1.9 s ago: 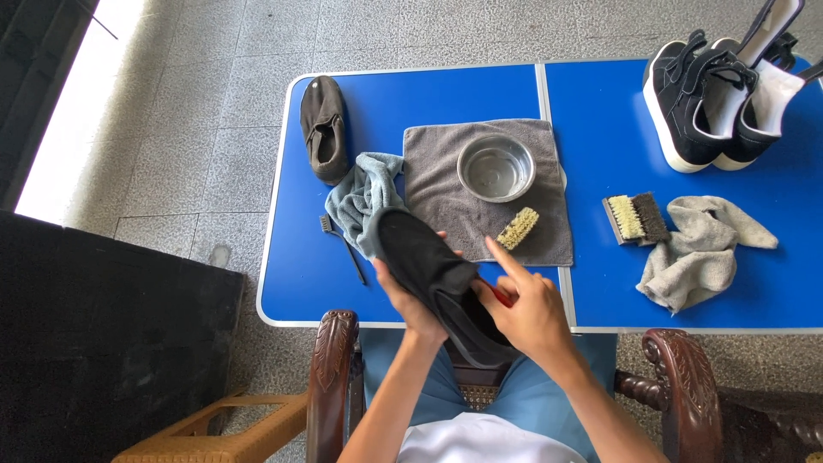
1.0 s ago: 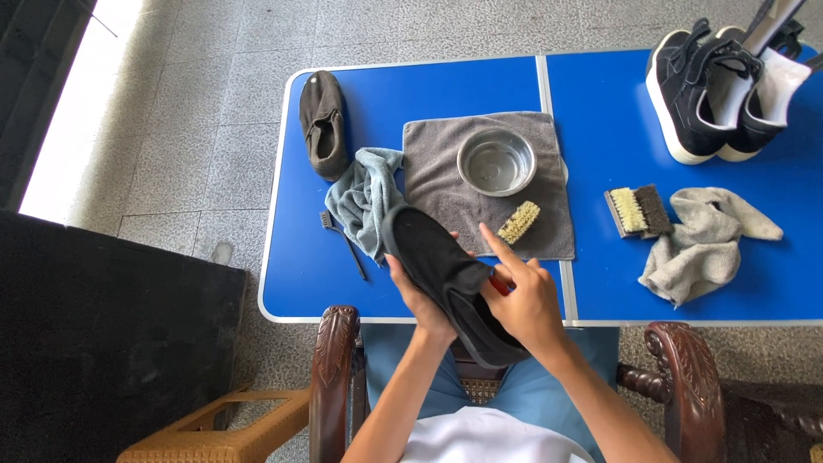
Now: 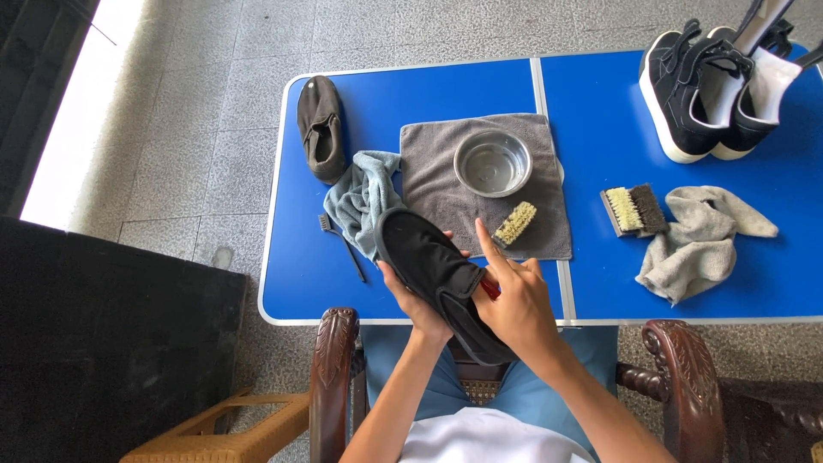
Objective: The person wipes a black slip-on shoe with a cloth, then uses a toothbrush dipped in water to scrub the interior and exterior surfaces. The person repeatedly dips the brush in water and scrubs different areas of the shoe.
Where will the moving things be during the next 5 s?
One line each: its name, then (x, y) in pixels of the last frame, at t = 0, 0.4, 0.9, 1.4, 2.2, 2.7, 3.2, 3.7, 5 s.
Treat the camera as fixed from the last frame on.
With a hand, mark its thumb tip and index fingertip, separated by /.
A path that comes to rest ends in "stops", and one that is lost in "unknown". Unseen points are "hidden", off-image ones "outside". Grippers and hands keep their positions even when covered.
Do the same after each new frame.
black slip-on shoe: (441, 280) (445, 280) (434, 278) (433, 284) (413, 272) (412, 278) (408, 273) (400, 270) (416, 278)
red-handled toothbrush: (489, 286) (490, 294) (494, 298) (480, 289) (473, 286) (476, 291) (474, 303) (472, 322) (474, 299)
left hand: (382, 268)/(452, 234) (390, 264)/(442, 229) (381, 267)/(435, 233) (380, 279)/(436, 242) (372, 274)/(424, 232) (360, 272)/(408, 228) (353, 267)/(402, 225) (347, 264)/(397, 222) (363, 264)/(421, 225)
right hand: (467, 277)/(478, 224) (467, 285)/(480, 227) (473, 292)/(488, 241) (456, 280)/(468, 228) (480, 292)/(472, 254) (478, 295)/(469, 262) (487, 315)/(497, 325) (482, 337)/(492, 340) (471, 305)/(471, 305)

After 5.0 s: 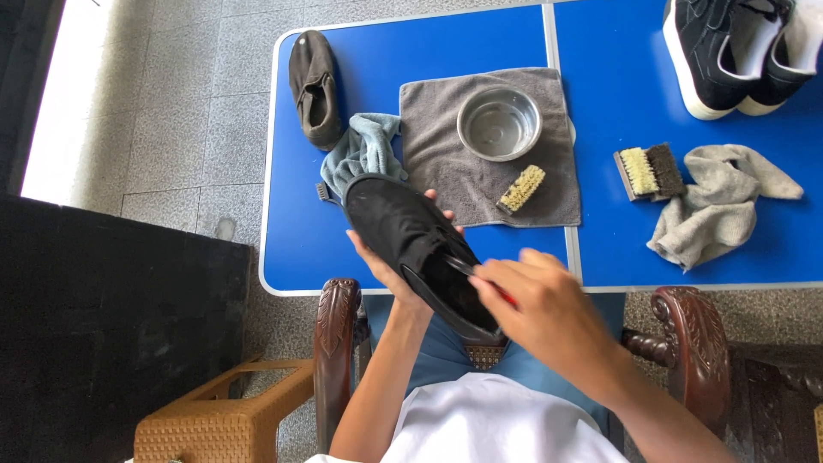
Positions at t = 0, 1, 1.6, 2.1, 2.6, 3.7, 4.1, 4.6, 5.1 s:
black slip-on shoe: (419, 255) (426, 247) (429, 251) (430, 253) (423, 251) (427, 255) (427, 254) (431, 263) (430, 268)
red-handled toothbrush: (481, 279) hidden hidden hidden hidden hidden hidden (473, 288) (464, 292)
left hand: (363, 241)/(424, 199) (378, 242)/(444, 203) (374, 250)/(435, 208) (377, 254)/(438, 209) (360, 246)/(439, 207) (368, 249)/(445, 209) (365, 239)/(443, 209) (368, 238)/(447, 214) (371, 249)/(446, 220)
right hand: (477, 285)/(477, 285) (446, 273)/(451, 282) (461, 278)/(459, 293) (472, 273)/(463, 286) (466, 291)/(458, 294) (469, 267)/(454, 271) (475, 285)/(462, 276) (481, 300)/(468, 283) (468, 289)/(461, 270)

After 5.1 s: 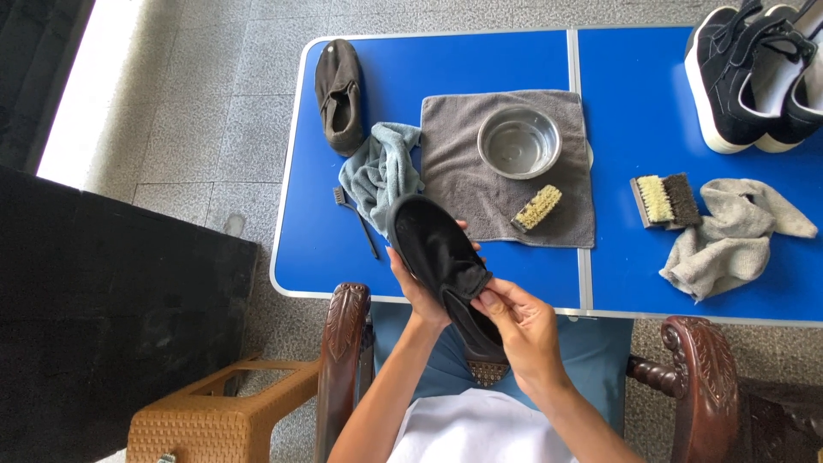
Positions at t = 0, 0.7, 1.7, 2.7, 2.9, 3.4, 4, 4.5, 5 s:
black slip-on shoe: (446, 271) (435, 267) (446, 267) (446, 274) (442, 270) (444, 275) (440, 273) (420, 260) (443, 279)
red-handled toothbrush: (478, 298) (497, 302) (489, 303) (487, 297) (491, 301) (486, 304) (478, 303) (480, 304) (488, 295)
left hand: (390, 248)/(465, 226) (370, 239)/(448, 219) (386, 239)/(457, 219) (388, 248)/(468, 230) (381, 242)/(457, 224) (385, 247)/(461, 230) (382, 256)/(453, 229) (354, 253)/(422, 214) (386, 264)/(462, 235)
right hand: (483, 295)/(476, 276) (526, 319)/(509, 304) (510, 317)/(542, 328) (493, 304)/(528, 321) (511, 315)/(544, 330) (506, 315)/(540, 329) (495, 314)/(526, 335) (512, 326)/(545, 345) (498, 300)/(536, 319)

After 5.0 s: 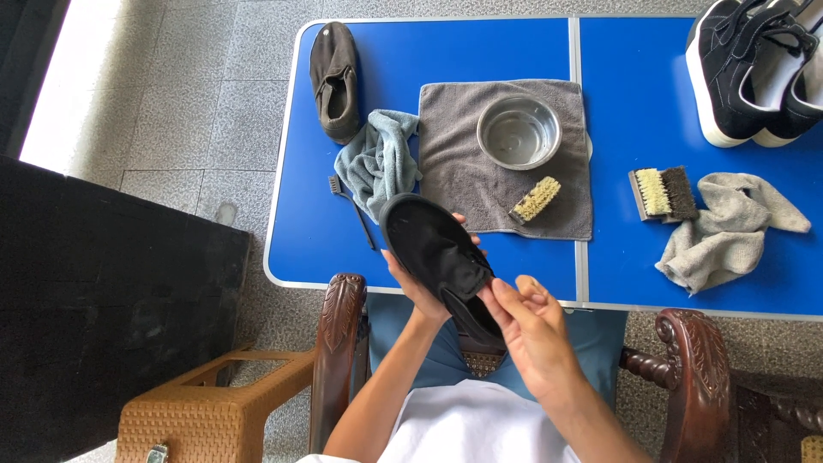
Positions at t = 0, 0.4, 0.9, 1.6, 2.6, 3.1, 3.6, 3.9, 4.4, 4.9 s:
black slip-on shoe: (442, 266) (442, 264) (445, 257) (428, 255) (443, 256) (439, 260) (432, 252) (431, 255) (462, 250) (467, 248)
red-handled toothbrush: (487, 283) (484, 291) (485, 291) (493, 301) (489, 298) (481, 290) (498, 306) (507, 303) (508, 274) hidden
left hand: (385, 250)/(462, 221) (384, 246)/(453, 215) (383, 233)/(464, 208) (363, 233)/(432, 204) (386, 239)/(457, 211) (379, 239)/(454, 212) (367, 228)/(448, 201) (366, 235)/(434, 206) (406, 215)/(483, 206) (415, 216)/(491, 209)
right hand: (498, 287)/(536, 307) (496, 302)/(528, 323) (491, 298)/(536, 324) (512, 310)/(548, 324) (498, 305)/(537, 322) (497, 301)/(531, 316) (526, 324)/(563, 339) (538, 319)/(575, 330) (528, 286)/(557, 304) (498, 270)/(529, 286)

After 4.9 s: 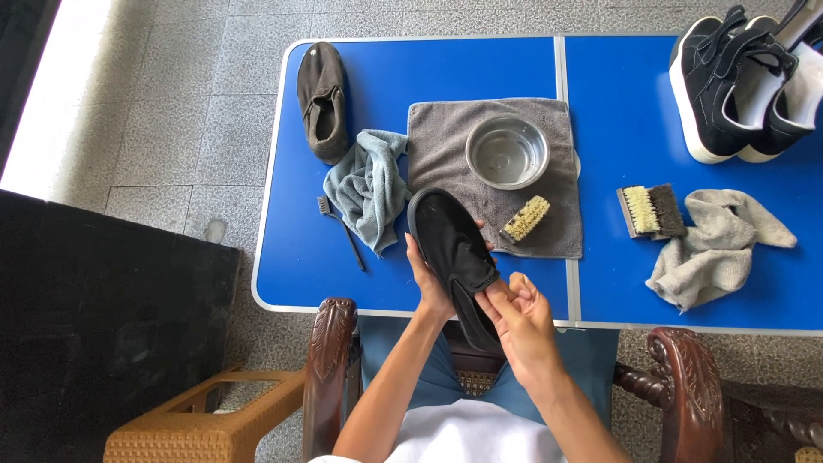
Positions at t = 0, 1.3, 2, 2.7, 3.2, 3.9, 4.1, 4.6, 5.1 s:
black slip-on shoe: (459, 265) (450, 262) (442, 266) (428, 261) (440, 264) (452, 261) (457, 244) (444, 225) (443, 223)
red-handled toothbrush: hidden (487, 295) (479, 285) (484, 301) (516, 275) (485, 192) (493, 181) (487, 184) (462, 252)
left hand: (406, 233)/(482, 226) (387, 249)/(451, 213) (383, 243)/(456, 221) (367, 239)/(438, 216) (386, 227)/(447, 207) (409, 218)/(448, 224) (420, 212)/(419, 198) (435, 222)/(437, 213) (439, 225)/(444, 215)
right hand: (490, 287)/(522, 303) (498, 296)/(530, 295) (492, 295)/(526, 299) (509, 321)/(544, 329) (542, 296)/(556, 308) (466, 224)/(496, 235) (469, 216)/(497, 224) (492, 212)/(498, 227) (470, 267)/(462, 265)

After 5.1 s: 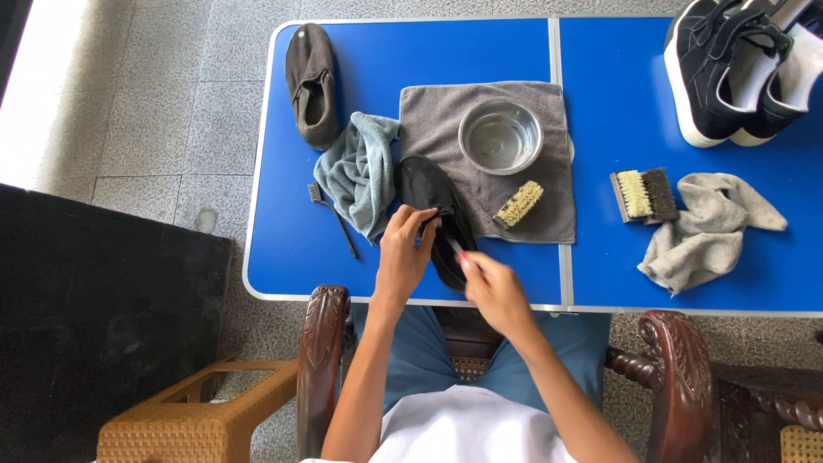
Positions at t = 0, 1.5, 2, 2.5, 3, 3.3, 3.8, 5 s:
red-handled toothbrush: (457, 250) (467, 242) (482, 257) (477, 252) (464, 232) (472, 248) (529, 146) (548, 155)
left hand: (433, 222)/(438, 212) (440, 240)/(446, 206) (437, 239)/(441, 207) (439, 241)/(441, 212) (437, 238)/(440, 212) (436, 236)/(436, 210) (440, 232)/(442, 210) (441, 231)/(443, 211)
right hand: (465, 264)/(457, 262) (475, 248)/(460, 246) (494, 267)/(473, 259) (486, 264)/(469, 255) (469, 234)/(453, 227) (482, 255)/(465, 249) (539, 176)/(535, 156) (569, 185)/(559, 167)

